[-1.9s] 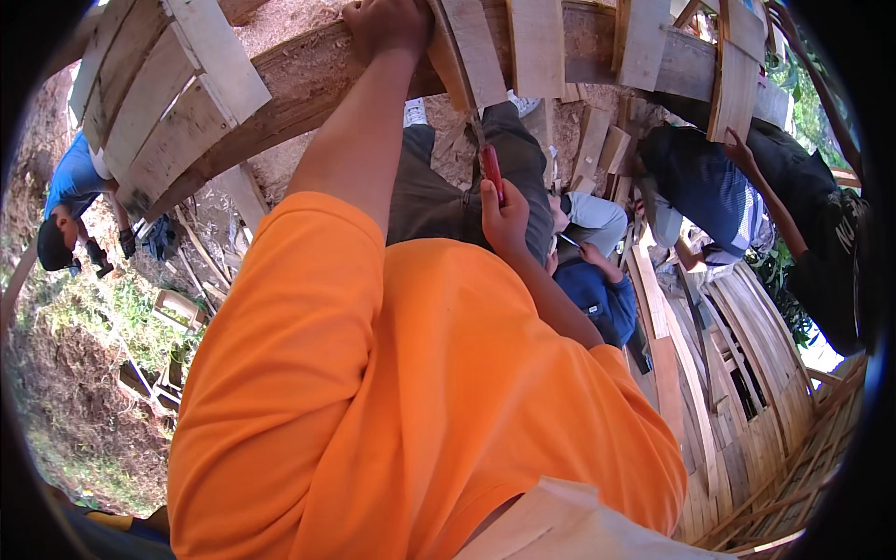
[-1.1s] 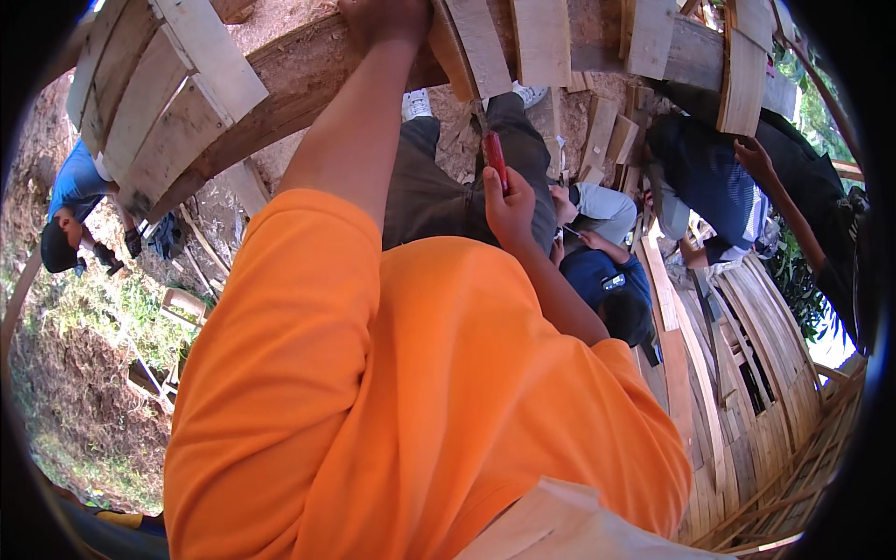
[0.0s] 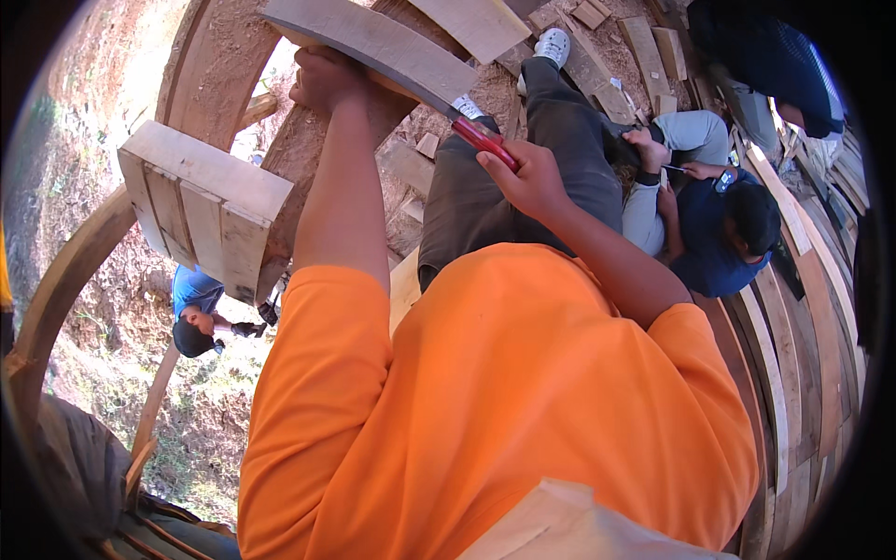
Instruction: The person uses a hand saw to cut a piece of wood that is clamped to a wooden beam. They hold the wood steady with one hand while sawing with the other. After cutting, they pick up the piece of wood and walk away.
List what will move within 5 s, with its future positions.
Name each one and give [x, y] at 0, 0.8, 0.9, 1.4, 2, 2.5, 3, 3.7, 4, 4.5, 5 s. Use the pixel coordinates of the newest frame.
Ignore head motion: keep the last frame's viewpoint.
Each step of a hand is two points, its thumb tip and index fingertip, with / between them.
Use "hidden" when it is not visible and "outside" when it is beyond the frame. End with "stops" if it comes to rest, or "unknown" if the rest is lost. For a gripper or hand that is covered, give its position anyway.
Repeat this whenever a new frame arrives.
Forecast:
hand saw with red handle: [413, 85] [399, 71] [367, 53] [419, 78] [419, 84] [426, 90] [426, 87] [433, 88] [462, 102] [437, 91] [439, 96]
short wooden board with trimmed corners: [371, 46] [363, 42] [366, 42] [366, 46] [365, 45] [367, 47] [377, 48] [377, 43] [383, 42] [389, 43] [394, 43]
left hand: [326, 47]/[318, 56] [312, 44]/[306, 50] [314, 45]/[307, 52] [310, 46]/[308, 54] [311, 46]/[306, 53] [311, 44]/[309, 53] [308, 45]/[308, 51] [318, 46]/[317, 51] stops
right hand: [481, 159]/[492, 161] [477, 149]/[481, 148] [444, 126]/[446, 120] [496, 160]/[511, 165] [491, 166]/[508, 173] [502, 170]/[519, 175] [501, 165]/[514, 170] [508, 161]/[528, 170] [502, 161]/[520, 173] [502, 160]/[518, 170] [506, 167]/[522, 178]

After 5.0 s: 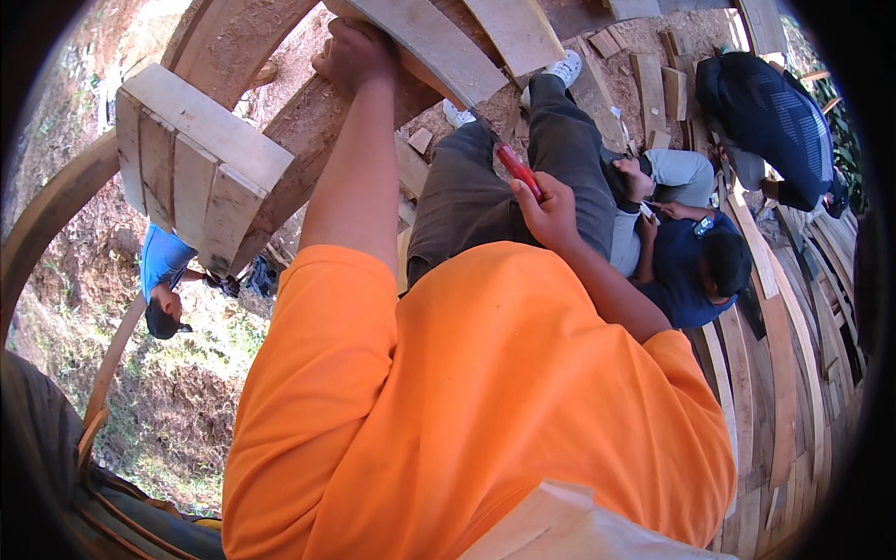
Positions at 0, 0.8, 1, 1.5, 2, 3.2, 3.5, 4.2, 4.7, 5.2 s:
hand saw with red handle: [462, 101] [484, 109] [496, 111] [480, 79] [537, 76] [681, 99] [708, 119] [631, 86] [625, 113] [576, 87]
short wooden board with trimmed corners: [427, 39] [449, 51] [457, 54] [449, 62] [438, 41] [440, 41] outside [447, 12] [502, 19] [506, 15]
left hand: [355, 21]/[350, 29] [358, 18]/[350, 24] [365, 12]/[354, 19] [363, 18]/[355, 23] [360, 18]/[352, 19] [425, 81]/[387, 40] [431, 37]/[408, 19] outside outside outside
right hand: [514, 181]/[525, 194] [522, 180]/[533, 194] [532, 182]/[541, 199] [508, 136]/[519, 159] [579, 171]/[574, 188] [673, 185]/[652, 189] [686, 193]/[661, 190] [638, 176]/[615, 187] [615, 209]/[596, 226] [585, 197]/[571, 210]

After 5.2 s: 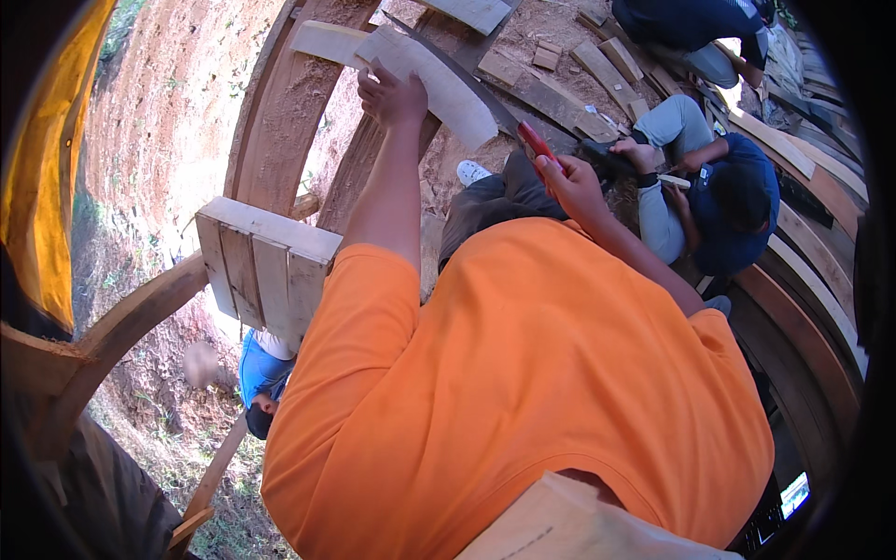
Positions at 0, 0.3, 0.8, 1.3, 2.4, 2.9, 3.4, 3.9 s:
hand saw with red handle: [483, 95] [470, 92] [472, 73] [474, 84] [449, 65] [465, 80] [487, 93] [497, 101]
short wooden board with trimmed corners: [430, 81] [429, 82] [443, 73] [454, 79] [448, 68] [438, 68] [443, 63] [449, 66]
left hand: [412, 74]/[374, 65] [416, 74]/[385, 55] [414, 62]/[378, 54] [379, 55]/[348, 56] stops
right hand: [540, 161]/[544, 181] [528, 154]/[535, 178] [538, 134]/[552, 155] [526, 130]/[543, 150] [496, 111]/[514, 124] [514, 130]/[525, 145] [536, 147]/[542, 159] [543, 155]/[555, 168]

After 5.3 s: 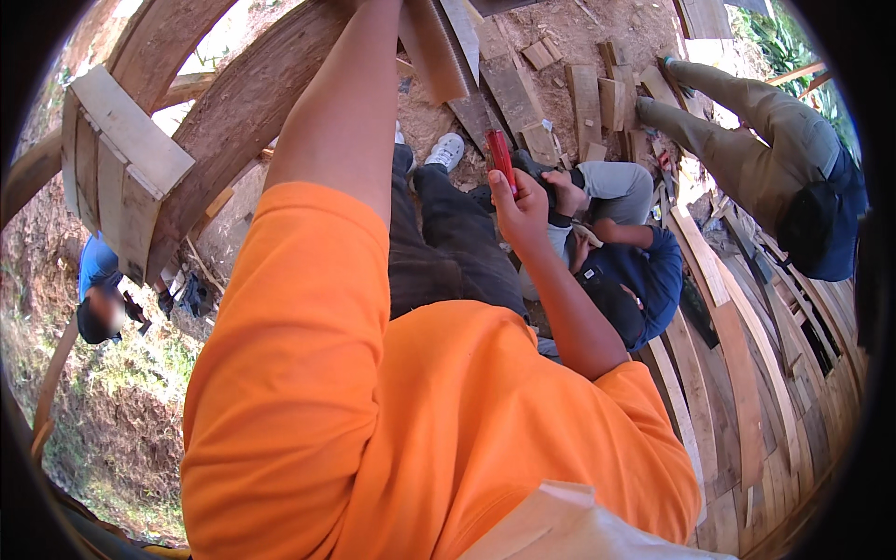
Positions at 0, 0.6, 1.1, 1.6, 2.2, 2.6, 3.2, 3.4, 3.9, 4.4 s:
hand saw with red handle: [476, 92] [475, 93] [476, 88] [476, 103] [470, 87] [467, 91] [472, 124] [484, 175] [485, 119] [470, 97]
short wooden board with trimmed corners: [438, 39] [440, 39] [441, 39] [441, 45] [437, 65] stops
right hand: [492, 173]/[494, 190] [488, 179]/[491, 195] [485, 174]/[486, 188] [491, 186]/[496, 206] [479, 150]/[481, 165] [474, 148]/[488, 174] [482, 196]/[494, 209] [503, 271]/[514, 278] [502, 188]/[499, 210] [482, 160]/[488, 188]

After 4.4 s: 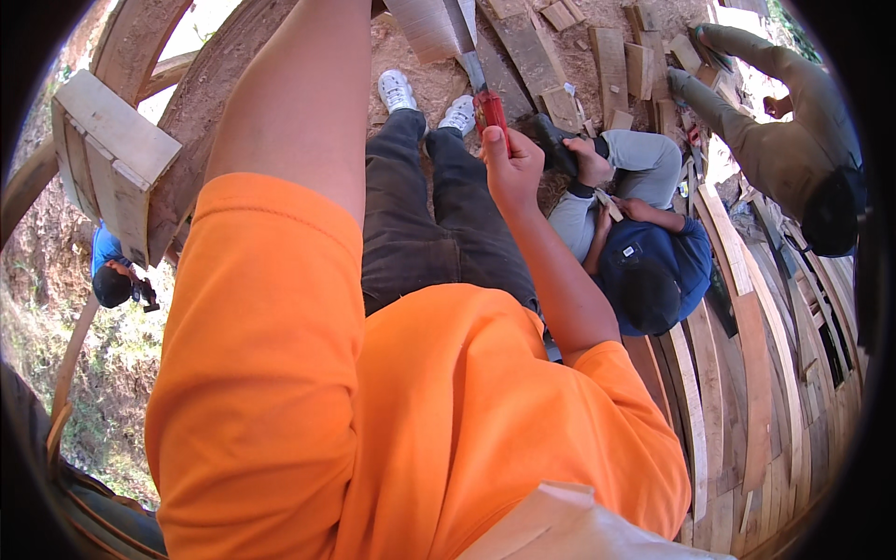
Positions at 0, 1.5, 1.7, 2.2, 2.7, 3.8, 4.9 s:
hand saw with red handle: [469, 56] [486, 111] [488, 116] [490, 81] [466, 33] [546, 246] [560, 202]
short wooden board with trimmed corners: [430, 22] [422, 19] [427, 16] [427, 23] [419, 23] outside [241, 60]
left hand: outside outside outside outside outside outside [283, 36]/[292, 22]
right hand: [483, 127]/[493, 157] [502, 198]/[511, 225] [503, 195]/[513, 218] [503, 156]/[500, 175] [478, 94]/[481, 119] [545, 317]/[541, 324] [557, 232]/[551, 248]

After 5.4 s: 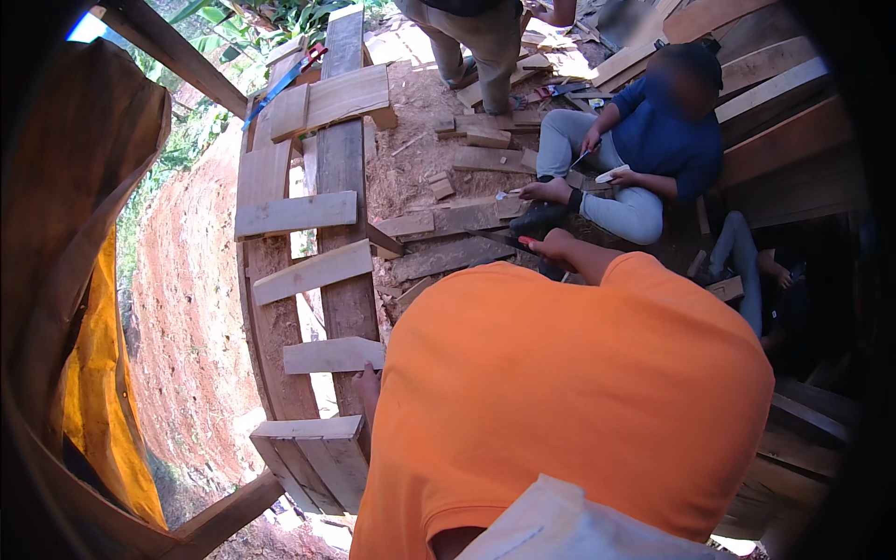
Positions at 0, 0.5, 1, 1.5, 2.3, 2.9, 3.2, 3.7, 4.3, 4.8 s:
hand saw with red handle: [501, 239] [536, 261] [559, 276] [544, 280] [557, 286] [525, 243] [510, 224] [481, 223] [496, 242] [479, 240]
short wooden board with trimmed corners: [333, 356] [331, 348] [333, 352] [333, 352] [333, 352] [304, 355] [307, 371] [311, 367] [305, 355] [288, 357]
long narrow wooden plank: [312, 273] [312, 273] [312, 273] [307, 275] [265, 202] [287, 218] stops
left hand: [369, 360]/[369, 365] [354, 321]/[328, 324] [315, 287]/[317, 288] [305, 278]/[309, 279] [279, 198]/[282, 197] [337, 311]/[330, 313] [336, 352]/[320, 369] [323, 353]/[326, 355] [320, 345]/[326, 346] [319, 346]/[319, 343]
right hand: [533, 246]/[550, 257] [552, 269]/[563, 284] [563, 292]/[571, 299] [567, 300]/[576, 314] [568, 287]/[574, 292] [509, 231]/[498, 235] [510, 216]/[497, 222] [509, 198]/[498, 207] [531, 208]/[520, 215] [535, 214]/[524, 221]

